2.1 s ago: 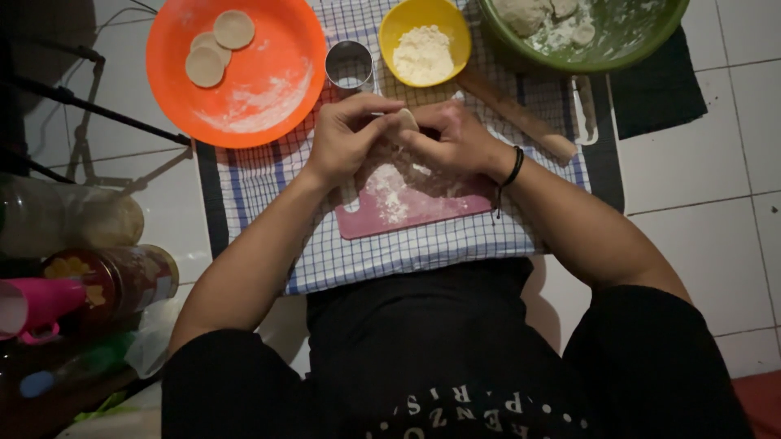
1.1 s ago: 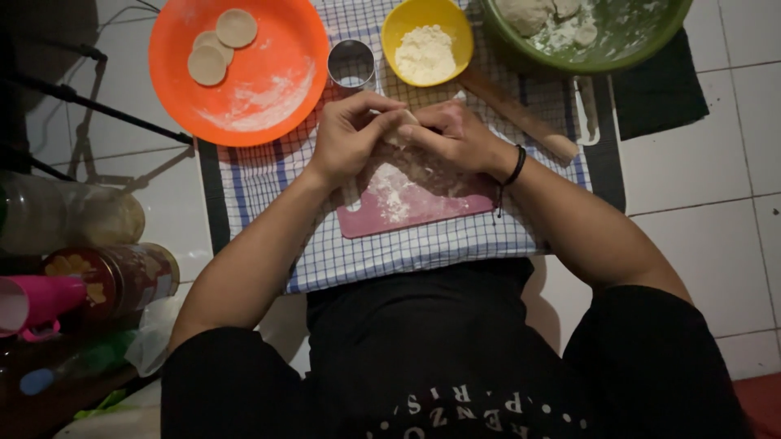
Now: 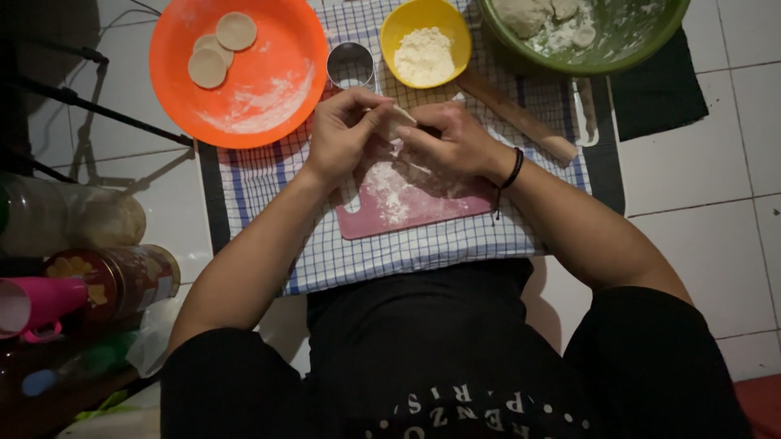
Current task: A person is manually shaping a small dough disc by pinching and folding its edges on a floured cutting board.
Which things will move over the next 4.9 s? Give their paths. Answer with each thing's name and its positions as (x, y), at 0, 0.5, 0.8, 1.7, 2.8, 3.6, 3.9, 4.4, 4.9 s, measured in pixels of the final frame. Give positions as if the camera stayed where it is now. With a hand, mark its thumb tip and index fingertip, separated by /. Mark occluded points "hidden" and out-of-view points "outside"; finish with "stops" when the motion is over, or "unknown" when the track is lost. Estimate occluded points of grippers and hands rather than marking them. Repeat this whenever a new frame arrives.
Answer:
left hand: (388, 105)/(389, 100) (393, 108)/(389, 105) (381, 95)/(378, 94) (406, 125)/(401, 112) (402, 116)/(396, 104) (406, 118)/(398, 122) (402, 112)/(398, 108) (405, 124)/(400, 126) (408, 134)/(404, 126)

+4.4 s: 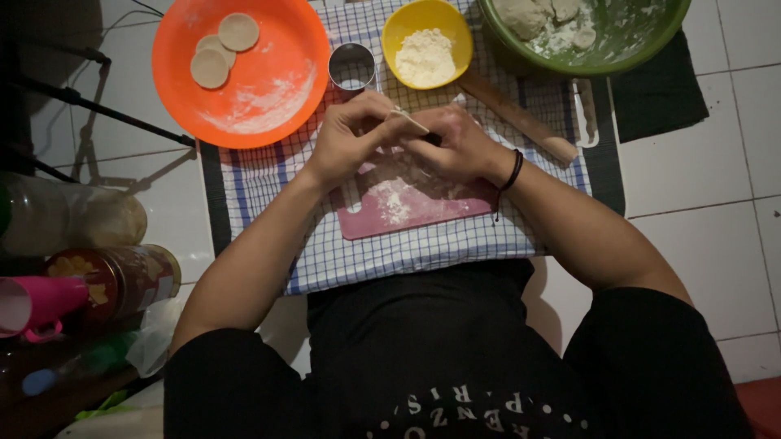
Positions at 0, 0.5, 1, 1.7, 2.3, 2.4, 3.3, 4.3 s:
left hand: (406, 125)/(400, 127) (409, 134)/(404, 127) (408, 125)/(405, 121) (403, 118)/(406, 120) (402, 111)/(405, 114) (393, 103)/(398, 110) (411, 115)/(411, 108) (402, 112)/(399, 147)
right hand: (399, 144)/(412, 153) (399, 146)/(418, 156) (401, 143)/(417, 158) (399, 134)/(421, 157) (397, 142)/(424, 154) (393, 144)/(416, 151) (405, 128)/(427, 151) (402, 133)/(423, 152)

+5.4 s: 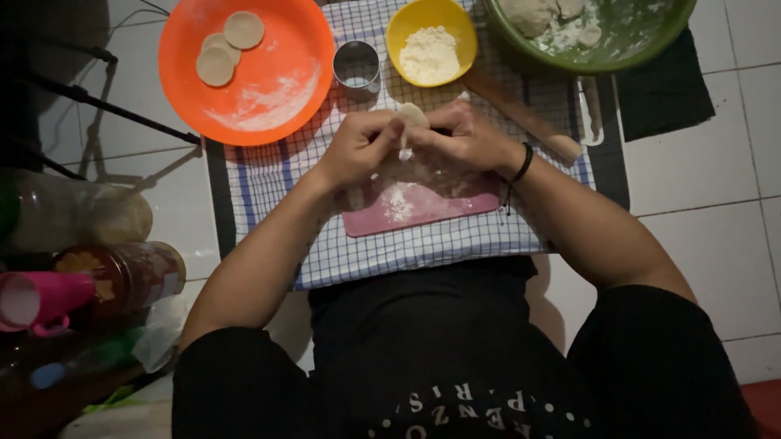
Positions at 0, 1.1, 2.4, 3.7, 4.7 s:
left hand: (404, 122)/(389, 156) (404, 111)/(398, 143) (408, 110)/(412, 124) (405, 104)/(408, 120) (405, 114)/(409, 106)
right hand: (408, 139)/(428, 155) (409, 121)/(428, 144) (409, 121)/(423, 139) (408, 117)/(414, 132) (409, 123)/(421, 145)

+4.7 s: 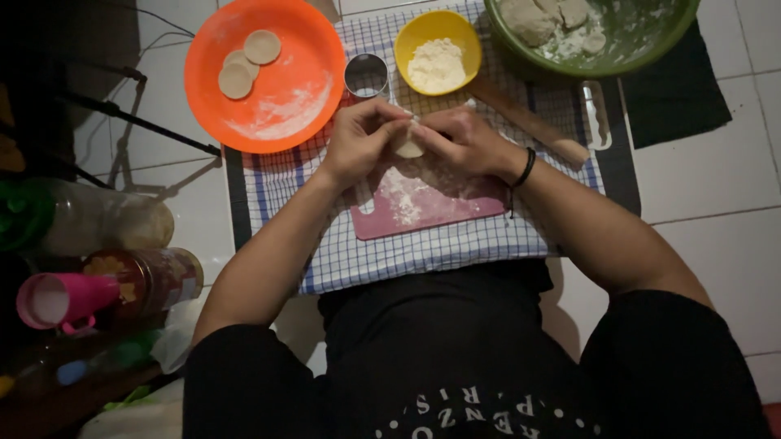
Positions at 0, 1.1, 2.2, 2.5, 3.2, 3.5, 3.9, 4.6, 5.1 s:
small pale dough disc: (409, 140) (411, 128) (406, 128) (407, 122) (403, 127) (408, 125) (411, 129) (416, 128) (418, 129)
left hand: (412, 122)/(415, 114) (415, 140)/(415, 131) (407, 123)/(404, 119) (407, 121)/(409, 108) (413, 118)/(410, 118) (413, 114)/(410, 129) (413, 122)/(407, 135) (415, 125)/(409, 148) (419, 129)/(406, 165)
right hand: (414, 130)/(427, 151) (417, 123)/(426, 128) (415, 130)/(411, 119) (415, 137)/(418, 135) (410, 138)/(427, 146) (413, 135)/(429, 146) (409, 145)/(431, 153) (411, 147)/(436, 155) (416, 144)/(438, 155)

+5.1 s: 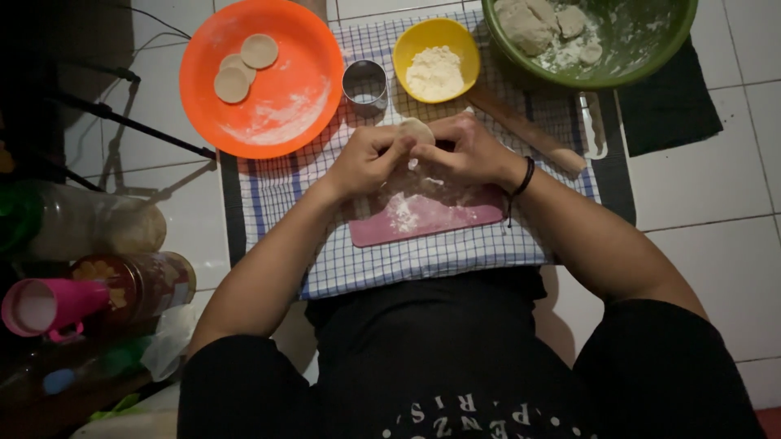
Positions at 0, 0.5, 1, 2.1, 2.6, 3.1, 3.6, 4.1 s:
left hand: (418, 136)/(404, 172) (423, 139)/(406, 170) (421, 141)/(415, 154) (415, 135)/(414, 135) (415, 142)/(413, 139) (420, 136)/(420, 124) (414, 135)/(416, 124) (411, 127)/(412, 114)

